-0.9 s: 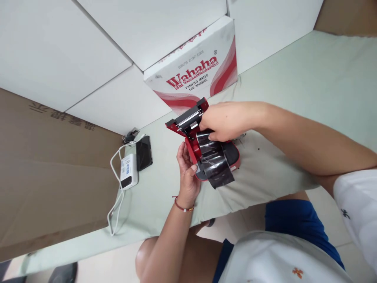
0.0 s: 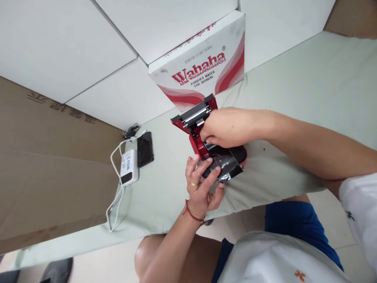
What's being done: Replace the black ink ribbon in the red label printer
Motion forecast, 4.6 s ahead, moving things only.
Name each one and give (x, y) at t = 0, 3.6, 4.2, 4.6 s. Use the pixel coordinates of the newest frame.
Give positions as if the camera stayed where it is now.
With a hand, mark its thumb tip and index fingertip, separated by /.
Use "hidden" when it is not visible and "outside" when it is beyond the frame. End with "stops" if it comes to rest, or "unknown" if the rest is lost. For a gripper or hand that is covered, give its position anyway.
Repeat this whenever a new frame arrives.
black ink ribbon roll: (218, 150) (274, 141) stops
left hand: (219, 182)/(219, 168) (200, 162)/(188, 139) (200, 161)/(189, 140) (206, 175)/(200, 155)
right hand: (215, 141)/(215, 144) (223, 138)/(218, 138) (220, 142)/(215, 147) (220, 142)/(218, 142)

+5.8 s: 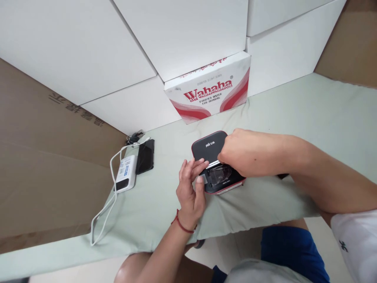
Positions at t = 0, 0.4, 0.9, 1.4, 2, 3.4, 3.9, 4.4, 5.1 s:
black ink ribbon roll: (283, 175) (283, 175) (283, 175) (283, 175) (283, 175) (266, 166) (227, 164) (224, 168) (225, 169)
black ink ribbon roll: (219, 175) (219, 175) (216, 163) (219, 162) (242, 132) (251, 172) stops
left hand: (200, 179)/(194, 160) (206, 175)/(182, 147) (206, 177)/(183, 149) (206, 176)/(190, 150) (205, 175)/(191, 151) (204, 171)/(198, 152) (202, 188)/(197, 167) (230, 202)/(227, 184) (221, 199)/(233, 191)
right hand: (236, 160)/(237, 167) (238, 161)/(237, 169) (241, 175)/(238, 184) (224, 156)/(222, 156) (247, 126)/(238, 126) (279, 163)/(256, 165) (227, 157)/(228, 158) (226, 161)/(228, 162) (223, 163)/(224, 159)

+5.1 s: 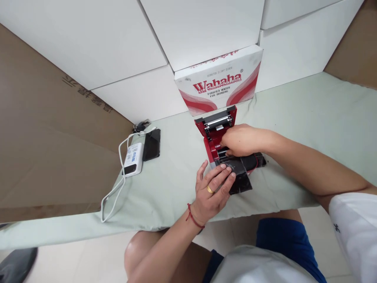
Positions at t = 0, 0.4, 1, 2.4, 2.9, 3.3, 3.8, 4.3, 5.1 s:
black ink ribbon roll: (230, 159) (230, 158) (229, 164) hidden (245, 138) (270, 136) (272, 125) stops
black ink ribbon roll: (257, 160) (257, 160) (257, 160) (257, 160) (257, 160) (257, 160) (266, 143) (227, 151) (227, 155)
left hand: (225, 186)/(239, 177) (225, 184)/(238, 176) (204, 169)/(204, 149) (215, 163)/(203, 140) (214, 163)/(205, 142) (214, 163)/(205, 142) (214, 163)/(206, 144) (207, 166)/(202, 146) (228, 186)/(236, 179)
right hand: (228, 153)/(228, 151) (220, 118)/(210, 107) (247, 146)/(245, 153) unknown

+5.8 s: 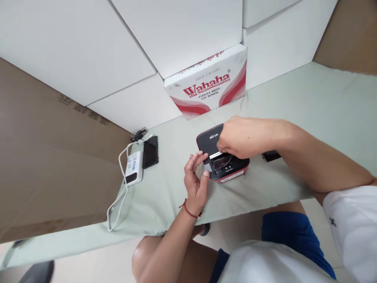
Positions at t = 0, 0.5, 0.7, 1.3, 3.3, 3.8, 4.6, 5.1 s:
black ink ribbon roll: (271, 156) (271, 156) (271, 156) (271, 156) (222, 154) (222, 155) (232, 164) (232, 164)
black ink ribbon roll: (223, 163) (220, 167) (222, 168) (220, 154) (254, 159) stops
left hand: (205, 171)/(197, 155) (207, 167)/(187, 143) (207, 167)/(189, 143) (205, 167)/(196, 148) (204, 165)/(200, 150) (215, 185)/(209, 162) (209, 183)/(199, 162) (206, 167)/(193, 151)
right hand: (229, 147)/(234, 154) (225, 163)/(237, 167) (236, 167)/(245, 170) (221, 147)/(219, 147) (222, 145)/(216, 145) (219, 148)/(222, 152) (226, 148)/(238, 153) (225, 147)/(234, 154)

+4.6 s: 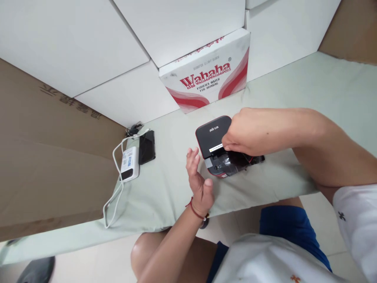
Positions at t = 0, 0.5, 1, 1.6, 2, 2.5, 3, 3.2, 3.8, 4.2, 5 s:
black ink ribbon roll: (236, 160) (236, 160) (237, 166) (227, 149) (236, 132) (258, 124) (270, 140) stops
black ink ribbon roll: (257, 159) (257, 159) (257, 159) (257, 159) (257, 159) (257, 159) (248, 137) (248, 136) (231, 146) (221, 145) (223, 150)
left hand: (210, 179)/(199, 157) (206, 163)/(192, 146) (209, 160)/(188, 137) (209, 159)/(196, 141) (209, 159)/(199, 142) (208, 159)/(199, 142) (208, 159)/(199, 142) (209, 159)/(199, 142) (206, 158)/(200, 142) (219, 180)/(207, 155) (230, 178)/(241, 179)
right hand: (227, 143)/(240, 148) (226, 142)/(236, 149) (238, 164)/(248, 165) (224, 141)/(221, 143) (233, 129)/(228, 129) (248, 126)/(243, 120) (248, 132)/(242, 130) (249, 133)/(244, 130) (227, 141)/(223, 140) (224, 141)/(221, 139) (220, 123)/(218, 123)

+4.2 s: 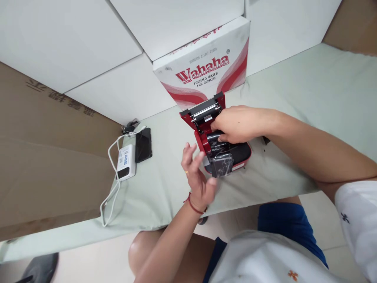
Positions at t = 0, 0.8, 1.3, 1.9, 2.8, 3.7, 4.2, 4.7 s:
black ink ribbon roll: (266, 140) (266, 140) (266, 140) (266, 140) (266, 140) (266, 140) (257, 123) (243, 140)
black ink ribbon roll: (218, 144) (221, 148) (221, 154) (221, 159) (225, 136) (248, 133) (251, 159) (251, 159)
left hand: (216, 180)/(203, 154) (228, 177)/(238, 178) (201, 165)/(197, 145) (207, 159)/(179, 132) (206, 157)/(192, 138) stops
right hand: (222, 139)/(219, 137) (217, 120)/(215, 120) (234, 137)/(239, 143) (245, 163)/(248, 168) (230, 132)/(221, 130) (243, 125)/(240, 124) (250, 118)/(246, 115) (231, 138)/(226, 136)

